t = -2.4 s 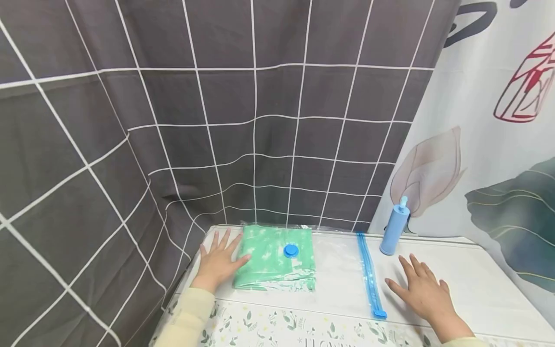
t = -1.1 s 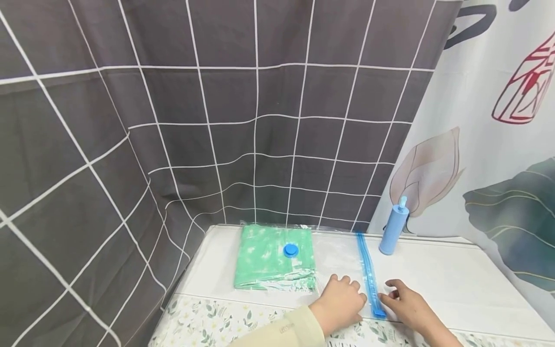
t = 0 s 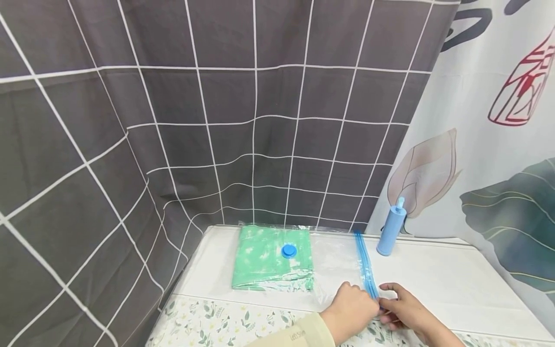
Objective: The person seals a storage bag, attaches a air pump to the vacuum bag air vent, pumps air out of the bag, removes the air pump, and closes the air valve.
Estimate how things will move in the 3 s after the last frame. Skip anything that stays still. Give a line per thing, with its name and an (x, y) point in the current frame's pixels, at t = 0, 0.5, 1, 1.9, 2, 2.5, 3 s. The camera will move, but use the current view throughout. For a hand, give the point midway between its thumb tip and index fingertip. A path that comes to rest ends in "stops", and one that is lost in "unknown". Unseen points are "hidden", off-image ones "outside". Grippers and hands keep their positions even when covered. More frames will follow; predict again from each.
small blue zipper slider clip: (379, 308) (379, 303) (378, 298) (375, 291) (375, 290) (371, 280) (368, 270)
left hand: (377, 316) (383, 317) (379, 316) (367, 311) stops
right hand: (385, 296) (386, 293) (384, 288) (381, 280) (381, 279) (379, 272) (376, 264)

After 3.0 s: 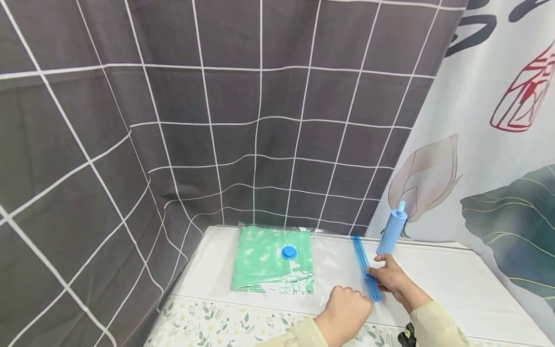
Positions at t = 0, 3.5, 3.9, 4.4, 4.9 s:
small blue zipper slider clip: (369, 273) (357, 226) (357, 228) (356, 229) (358, 241)
right hand: (376, 268) (365, 226) (367, 223) stops

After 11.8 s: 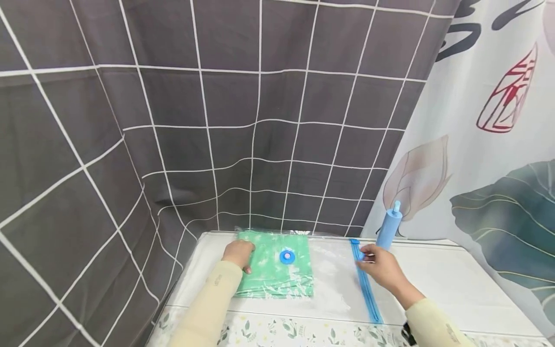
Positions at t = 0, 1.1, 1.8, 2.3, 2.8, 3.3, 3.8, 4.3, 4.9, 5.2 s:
light blue hand air pump: (388, 229) (388, 229) (388, 232) (386, 231) (316, 224) (291, 232) stops
round blue valve cap: (362, 256) (390, 282) (390, 282) (390, 282) (390, 282) (390, 282) (390, 282) hidden hidden hidden
left hand: (255, 262) (255, 264) (255, 263) (255, 264) (255, 263) (256, 262) (256, 262) (288, 241) (295, 236) (296, 235)
right hand: (363, 259) (396, 285) (401, 225) (393, 224) (320, 219) (295, 225) (294, 232) (290, 225) (294, 219) (294, 219)

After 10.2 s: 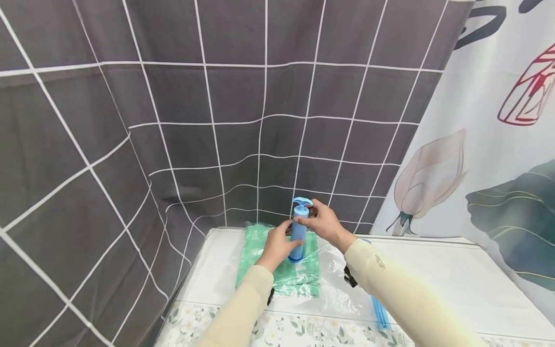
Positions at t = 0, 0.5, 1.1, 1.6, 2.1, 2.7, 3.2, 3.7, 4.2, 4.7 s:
left hand: (301, 233) (278, 264) (293, 240) (306, 225) (307, 227) stops
right hand: (304, 218) (306, 219) (303, 220) (303, 206) (302, 203) (313, 157) (304, 201) (304, 193) (310, 160) (303, 206)

